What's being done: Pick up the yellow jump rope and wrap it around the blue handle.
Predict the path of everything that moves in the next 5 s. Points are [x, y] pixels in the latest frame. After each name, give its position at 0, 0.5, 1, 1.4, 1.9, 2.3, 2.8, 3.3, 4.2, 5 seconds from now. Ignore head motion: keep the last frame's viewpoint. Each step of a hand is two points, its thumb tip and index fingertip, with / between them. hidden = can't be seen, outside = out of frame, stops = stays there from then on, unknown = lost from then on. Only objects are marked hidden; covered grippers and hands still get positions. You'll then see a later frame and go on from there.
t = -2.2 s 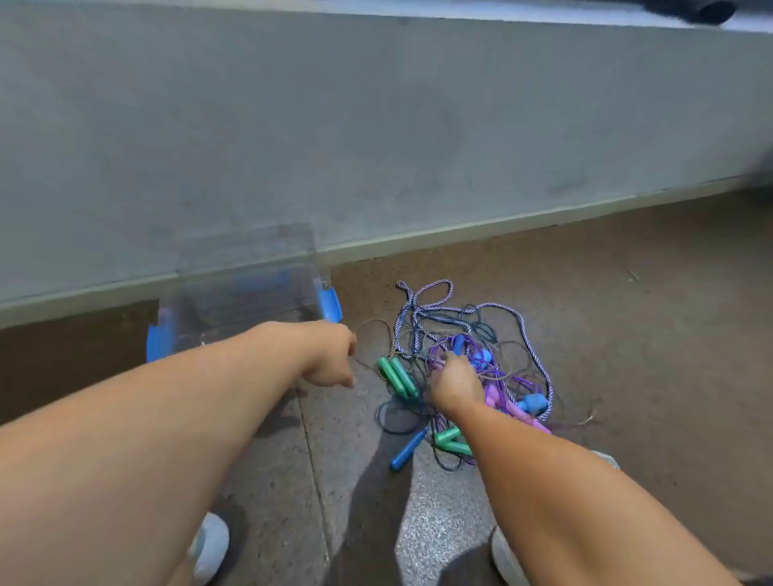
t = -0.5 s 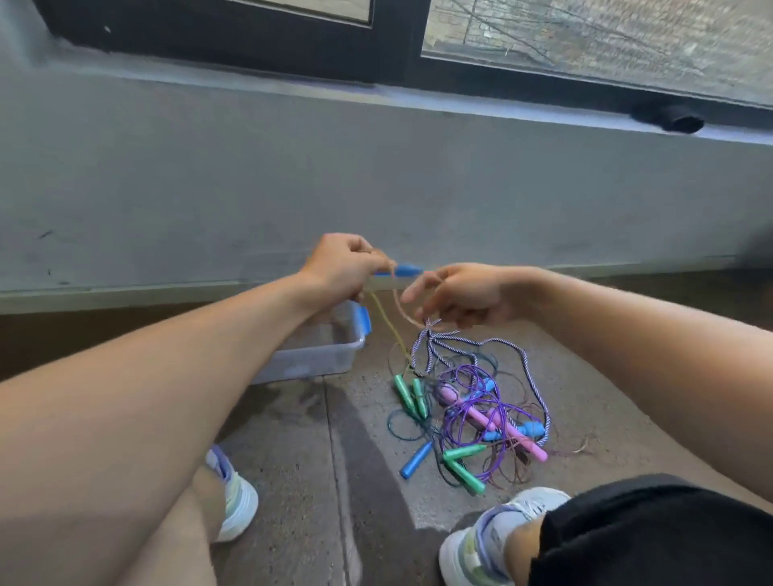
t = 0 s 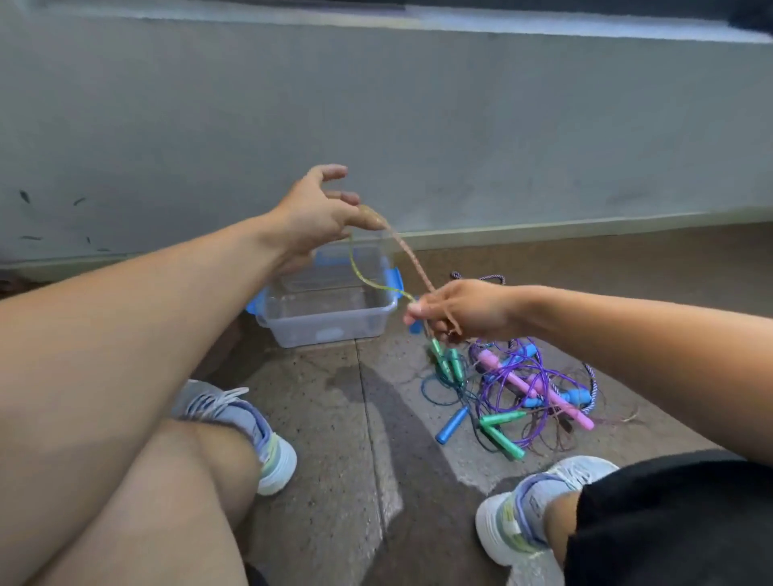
yellow jump rope with blue handles: [413, 302] [451, 177] [608, 187] [396, 305] [437, 246] [427, 116] [467, 273] [424, 345] [406, 266] [465, 333]
left hand: [382, 234]/[351, 178] [474, 283]/[482, 260] [408, 197]/[404, 192] [376, 89]/[373, 94] [375, 257]/[355, 251] [463, 293]/[458, 290] [433, 224]/[420, 262] [326, 123]/[348, 150] [408, 314]/[407, 294] [216, 174]/[243, 197]
right hand: [409, 310]/[407, 328] [470, 78]/[459, 83] [540, 173]/[535, 167] [424, 306]/[431, 320] [449, 240]/[443, 258] [462, 116]/[444, 134] [482, 254]/[484, 267] [436, 323]/[445, 336] [422, 276]/[426, 292] [469, 337]/[482, 350]

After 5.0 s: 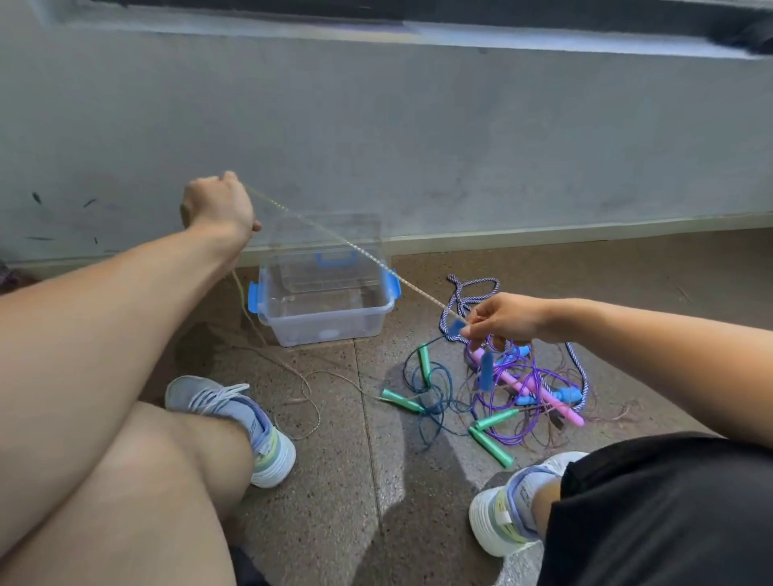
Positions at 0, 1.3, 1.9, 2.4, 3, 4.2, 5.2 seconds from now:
yellow jump rope with blue handles: [457, 326] [368, 278] [361, 239] [282, 232] [316, 219] [328, 274] [338, 269]
left hand: [224, 176]/[248, 198] [373, 266]/[389, 272] [377, 181]/[371, 255] [297, 193]/[264, 240] [345, 250]/[309, 205] [358, 278]/[311, 282] [320, 238]/[322, 289]
right hand: [462, 332]/[473, 344] [408, 259]/[408, 279] [403, 204]/[409, 215] [306, 197]/[303, 217] [335, 197]/[333, 197] [327, 263]/[352, 254] [337, 239]/[340, 242]

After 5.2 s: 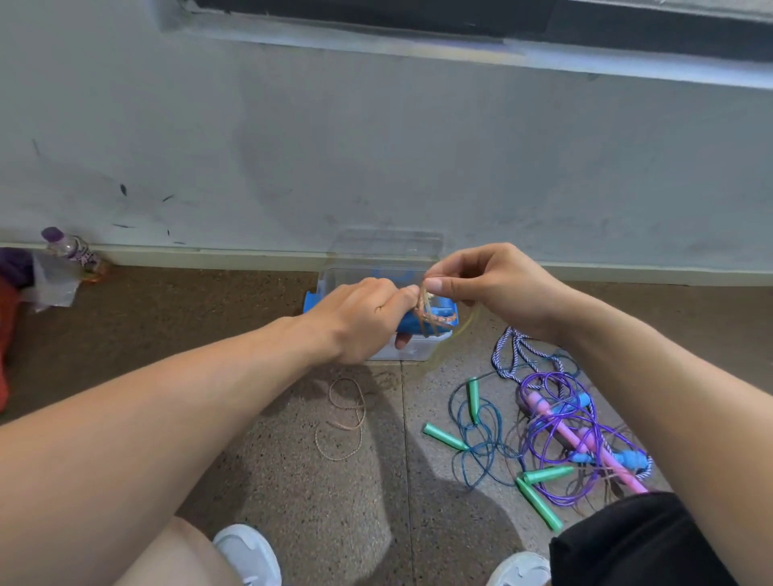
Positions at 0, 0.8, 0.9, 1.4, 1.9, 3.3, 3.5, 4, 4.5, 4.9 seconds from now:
yellow jump rope with blue handles: [423, 317] [395, 294] [397, 290] [391, 295] [385, 331] [348, 262] [376, 283] [396, 274] [375, 294] [398, 261]
left hand: [410, 284]/[401, 334] [380, 262]/[384, 249] [387, 255]/[392, 238] [387, 266]/[386, 273] [382, 263]/[349, 304] [306, 211]/[317, 257] [352, 216]/[341, 271] [365, 211]/[370, 266] [376, 231]/[360, 280] [364, 197]/[370, 262]
right hand: [427, 286]/[427, 287] [402, 285]/[421, 302] [405, 271]/[417, 290] [398, 269]/[432, 283] [408, 321]/[422, 317] [362, 320]/[374, 340] [399, 247]/[409, 276] [399, 281]/[393, 299] [367, 289]/[387, 317] [399, 281]/[400, 295]

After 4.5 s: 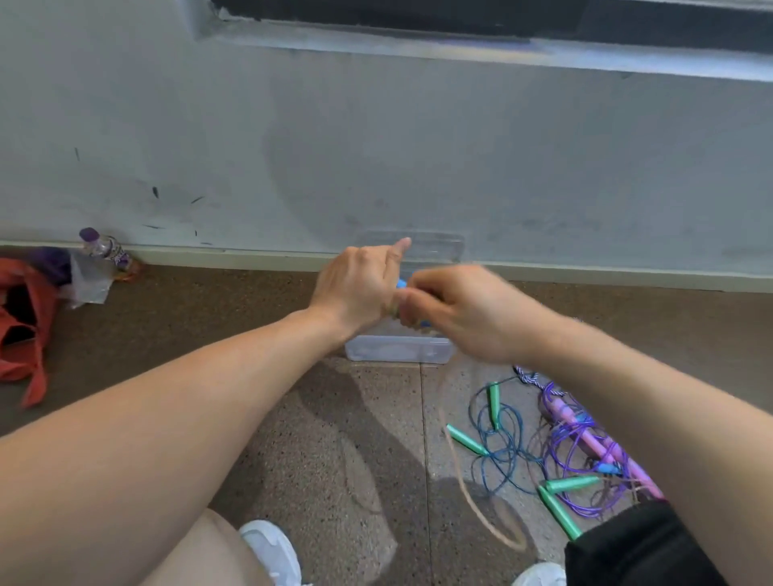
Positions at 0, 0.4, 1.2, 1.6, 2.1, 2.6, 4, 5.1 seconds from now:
yellow jump rope with blue handles: [401, 296] [424, 263] [434, 281] [394, 289] [448, 291] [421, 258] [430, 280] [427, 269]
left hand: [403, 233]/[386, 282] [392, 200]/[397, 264] [409, 211]/[407, 272] [368, 224]/[356, 274] [460, 244]/[412, 284] [410, 227]/[393, 268] [426, 251]/[445, 249] [443, 258]/[439, 235]
right hand: [394, 291]/[414, 320] [425, 284]/[426, 298] [435, 278]/[430, 287] [389, 329]/[391, 340] [451, 254]/[447, 264] [422, 292]/[412, 279] [450, 233]/[449, 235] [450, 248]/[444, 242]

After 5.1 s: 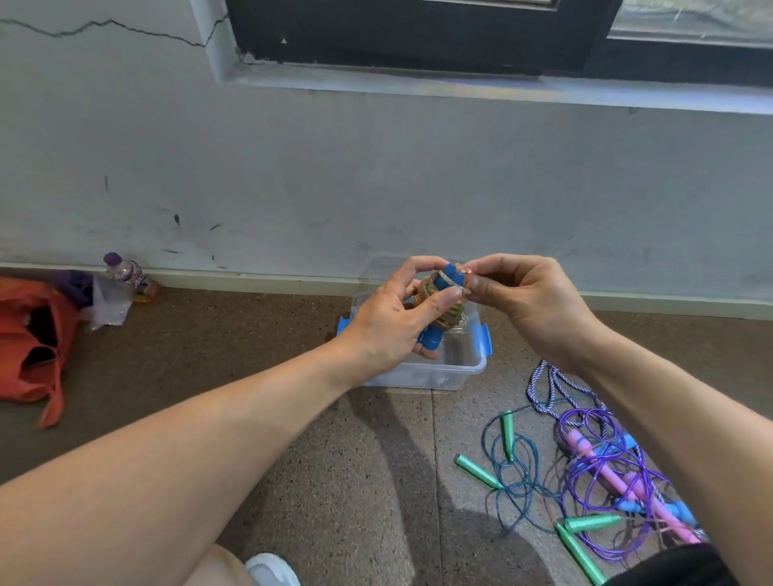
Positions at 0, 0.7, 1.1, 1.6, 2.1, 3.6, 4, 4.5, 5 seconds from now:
yellow jump rope with blue handles: [442, 302] [416, 286] [422, 285] [425, 301] [427, 301] [442, 321] [452, 316] [473, 332] [474, 333]
left hand: [458, 292]/[454, 269] [448, 285]/[442, 255] [460, 293]/[430, 254] [456, 306]/[445, 267] [463, 309]/[445, 282] [475, 326]/[452, 292] [455, 326]/[467, 275] [476, 338]/[478, 302] [484, 335]/[476, 335]
right hand: [466, 281]/[459, 275] [468, 281]/[450, 279] [458, 281]/[458, 266] [460, 297]/[455, 278] [458, 288]/[454, 281] [460, 302]/[438, 281] [465, 275]/[462, 278] [464, 279]/[490, 308] [447, 277]/[503, 293]

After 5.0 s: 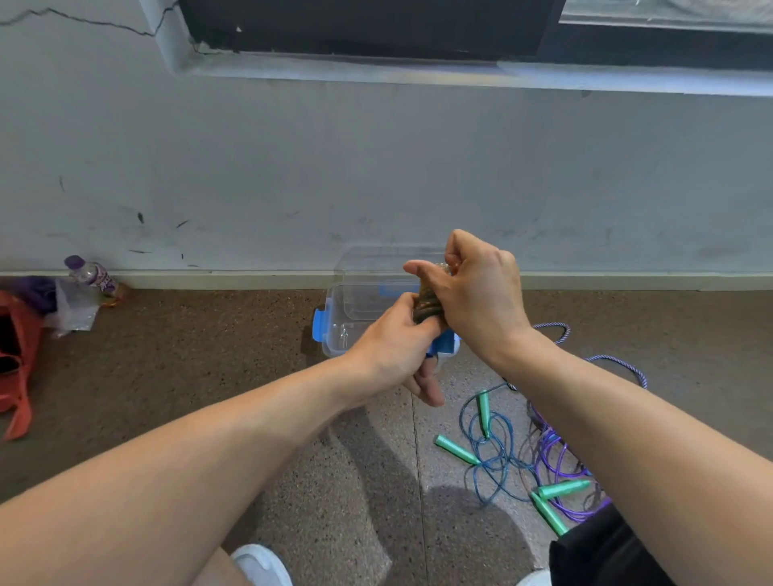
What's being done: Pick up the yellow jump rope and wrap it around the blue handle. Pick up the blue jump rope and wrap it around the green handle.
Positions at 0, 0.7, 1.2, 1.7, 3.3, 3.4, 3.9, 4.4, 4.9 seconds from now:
yellow jump rope with blue handles: [431, 312] [409, 292] [422, 290] [378, 281] [363, 326] [361, 323] [372, 324] hidden hidden
left hand: [445, 314]/[439, 315] [433, 308]/[405, 292] [420, 277]/[414, 299] [350, 250]/[364, 266] [366, 364]/[344, 315] [361, 363]/[346, 316] [383, 372]/[362, 312] [496, 369]/[488, 333] [478, 397]/[466, 363]
right hand: [406, 260]/[459, 272] [414, 262]/[417, 277] [414, 302]/[418, 261] [395, 284]/[400, 284] [378, 328]/[380, 327] [381, 329]/[383, 325] [412, 305]/[407, 299] [499, 407]/[492, 401] [473, 472]/[462, 446]

